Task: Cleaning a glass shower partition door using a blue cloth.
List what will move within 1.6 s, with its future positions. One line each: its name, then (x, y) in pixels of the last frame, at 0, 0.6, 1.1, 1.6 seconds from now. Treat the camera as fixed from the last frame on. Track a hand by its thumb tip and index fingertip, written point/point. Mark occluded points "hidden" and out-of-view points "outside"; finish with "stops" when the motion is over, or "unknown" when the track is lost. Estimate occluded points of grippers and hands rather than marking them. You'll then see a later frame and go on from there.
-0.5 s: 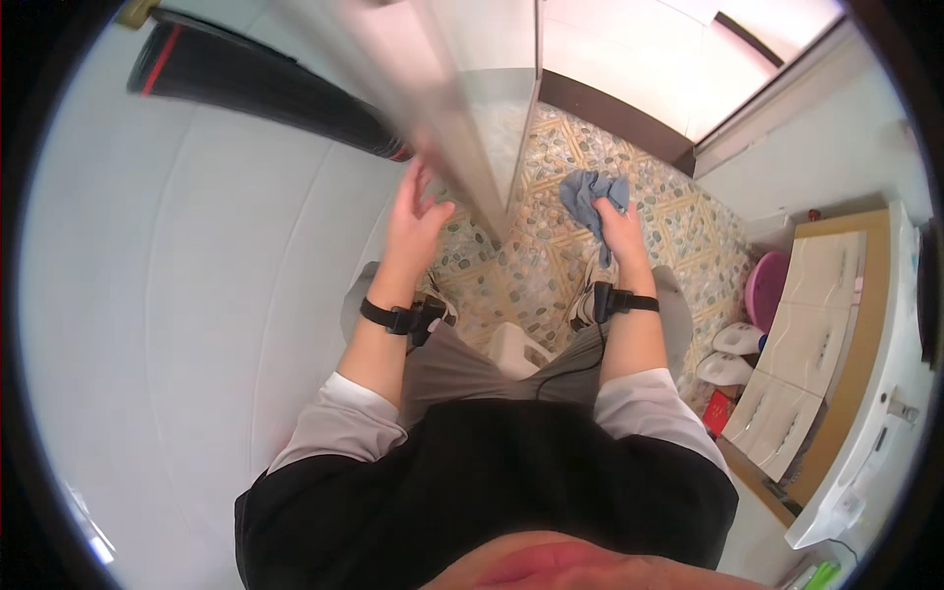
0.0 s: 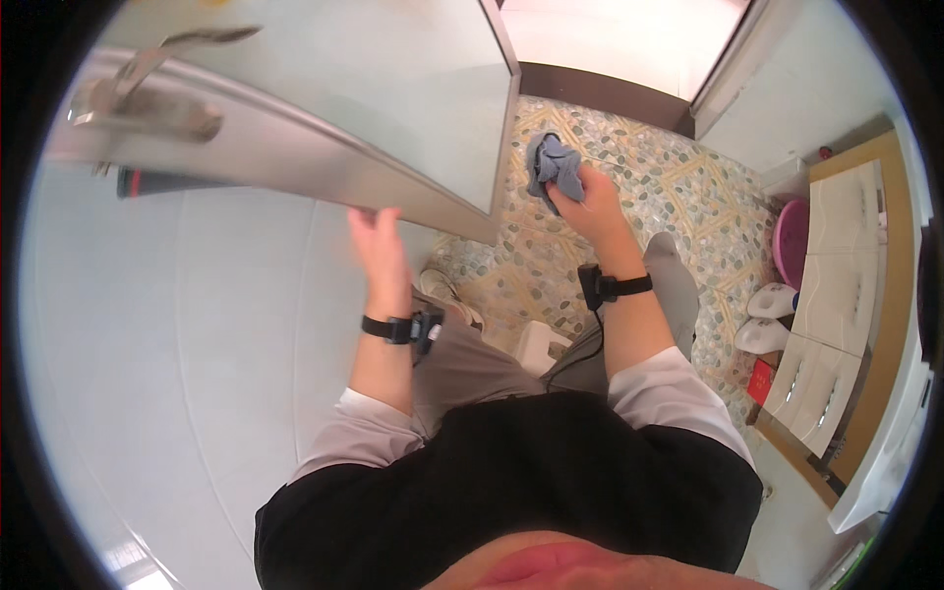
blue cloth: (553, 167) (686, 134) (565, 165) (601, 175)
metal-framed glass door: (369, 103) (564, 33) (517, 83) (413, 68)
left hand: (391, 199)/(373, 183) (402, 281)/(387, 245) (458, 201)/(428, 156) (439, 147)/(412, 125)
right hand: (553, 184)/(559, 168) (680, 120)/(662, 90) (559, 174)/(565, 163) (600, 187)/(602, 173)

